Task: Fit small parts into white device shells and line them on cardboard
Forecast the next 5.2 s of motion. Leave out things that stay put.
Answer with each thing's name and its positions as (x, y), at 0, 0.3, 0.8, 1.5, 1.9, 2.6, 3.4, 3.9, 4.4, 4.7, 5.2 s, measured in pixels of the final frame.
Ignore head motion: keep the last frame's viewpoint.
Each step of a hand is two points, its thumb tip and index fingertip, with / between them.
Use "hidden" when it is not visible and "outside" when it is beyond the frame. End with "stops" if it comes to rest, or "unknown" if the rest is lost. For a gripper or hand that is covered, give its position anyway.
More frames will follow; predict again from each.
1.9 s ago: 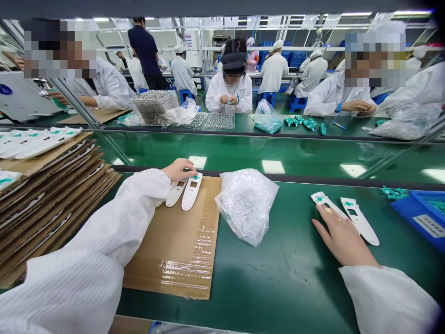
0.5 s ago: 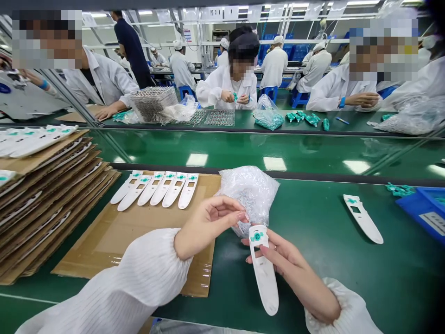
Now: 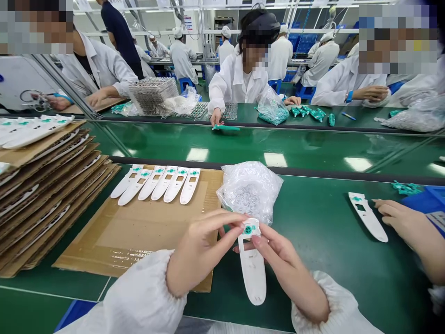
white shell with teal button: (252, 262) (245, 265) (244, 282) (203, 186) (199, 185) stops
white shell with teal button: (369, 217) (369, 217) (369, 217) (362, 209) (304, 220) (281, 259) (251, 262) (237, 254) (235, 258) (241, 263) (243, 267)
left hand: (243, 230)/(251, 230) (236, 234)/(246, 230) (243, 238)/(245, 239) (214, 168)/(209, 171) (246, 200)/(246, 200) (257, 225)/(262, 217) (228, 228)/(244, 224) (224, 237)/(237, 238) (223, 237)/(235, 231) (226, 234)/(237, 228) (227, 235)/(239, 230)
right hand: (252, 233)/(238, 214) (247, 241)/(239, 215) (244, 257)/(237, 223) (338, 212)/(335, 200) (301, 223)/(296, 204) (265, 245)/(261, 222) (240, 245)/(238, 217) (232, 252)/(227, 225) unknown

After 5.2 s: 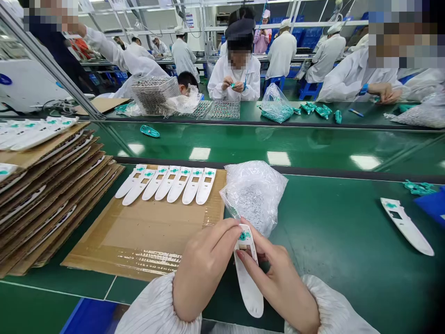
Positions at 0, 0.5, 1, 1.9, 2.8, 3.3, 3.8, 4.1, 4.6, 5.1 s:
white shell with teal button: (249, 270) (241, 275) (214, 243) (212, 200) (217, 187) stops
white shell with teal button: (407, 226) (407, 226) (407, 226) (407, 226) (342, 204) (309, 228) (289, 246) (290, 251) (275, 258) (248, 261)
left hand: (231, 236)/(243, 231) (232, 242)/(232, 233) (155, 198)/(164, 189) (205, 210)/(210, 191) (231, 198)/(236, 197) (257, 201)/(257, 205) (249, 204)/(250, 206) (257, 209)/(258, 212) (255, 222)/(266, 225) (234, 229)/(243, 229)
right hand: (241, 249)/(235, 220) (234, 257)/(236, 217) (209, 253)/(225, 208) (212, 198)/(209, 186) (329, 199)/(323, 186) (305, 228)/(291, 213) (277, 227)/(266, 217) (280, 231)/(268, 222) (264, 234)/(255, 219) (247, 236)/(242, 212)

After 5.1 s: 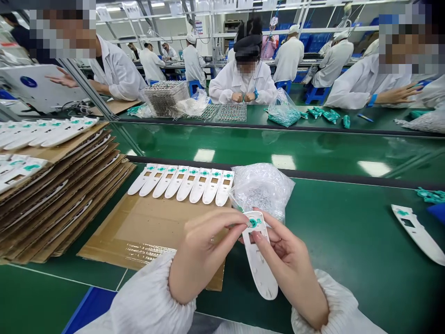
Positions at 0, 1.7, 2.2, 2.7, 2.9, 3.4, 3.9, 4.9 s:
white shell with teal button: (260, 255) hidden (98, 228) (115, 212) (112, 221) stops
white shell with teal button: (419, 234) (419, 234) (354, 243) (298, 251) (295, 248) (315, 269) (288, 265) (255, 261)
right hand: (256, 234)/(251, 211) (344, 216)/(339, 202) unknown

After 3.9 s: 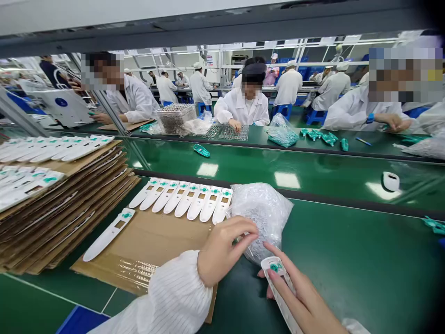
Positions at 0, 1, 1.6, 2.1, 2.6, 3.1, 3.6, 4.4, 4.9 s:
white shell with teal button: (284, 297) (244, 288) (246, 289) (247, 291) (248, 303) (245, 295) (248, 296) (249, 298) (250, 304)
left hand: (256, 234)/(261, 237) (230, 252)/(239, 250) (231, 252)/(239, 252) (235, 258)/(243, 256) (229, 254)/(243, 246) (226, 254)/(235, 249) (234, 261)/(246, 254) (237, 261)/(243, 261) (242, 268)/(246, 255)
right hand: (272, 267)/(262, 246) (240, 263)/(236, 237) (243, 266)/(237, 238) (247, 274)/(242, 239) (244, 273)/(238, 245) (243, 272)/(239, 241) (244, 271)/(238, 241) (244, 274)/(235, 247) (250, 272)/(244, 240)

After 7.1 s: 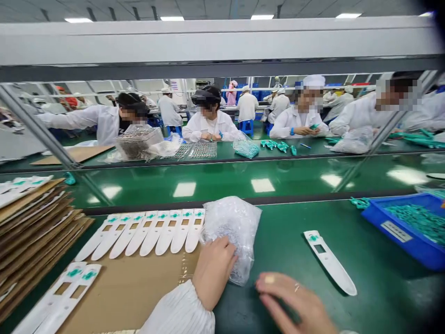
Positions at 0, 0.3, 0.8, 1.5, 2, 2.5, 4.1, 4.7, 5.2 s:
white shell with teal button: (331, 263) (307, 249) (282, 275) (233, 317) (208, 323) (211, 318) (218, 333) outside (75, 326)
white shell with teal button: hidden hidden hidden hidden hidden hidden (310, 265) (310, 265) (301, 268)
left hand: (233, 256)/(236, 259) (230, 251)/(235, 258) (221, 261)/(231, 265) (207, 276)/(214, 273) (204, 277)/(204, 268) (196, 282)/(211, 273) (206, 289)/(213, 292) (211, 293)/(215, 283) (113, 274)/(116, 280)
right hand: (268, 297)/(255, 288) (304, 265)/(294, 243) (268, 274)/(260, 254) (228, 278)/(221, 261) (218, 284)/(212, 258) (219, 286)/(213, 259) (219, 301)/(213, 261) (215, 305)/(208, 262) unknown

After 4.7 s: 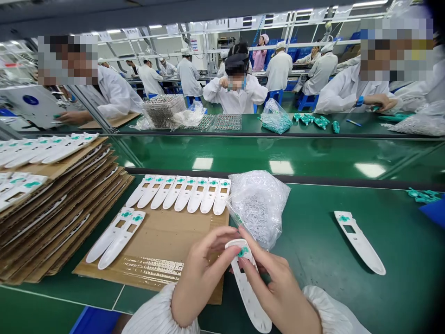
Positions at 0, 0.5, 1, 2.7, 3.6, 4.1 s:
white shell with teal button: (249, 286) (132, 251) (131, 245) stops
white shell with teal button: (360, 242) (333, 244) (319, 245) (282, 258) (266, 263) (260, 267)
left hand: (240, 248)/(243, 241) (153, 220)/(154, 225) (147, 228)/(143, 218) (261, 223)/(267, 227) (246, 227)/(253, 228) (243, 233)/(252, 232)

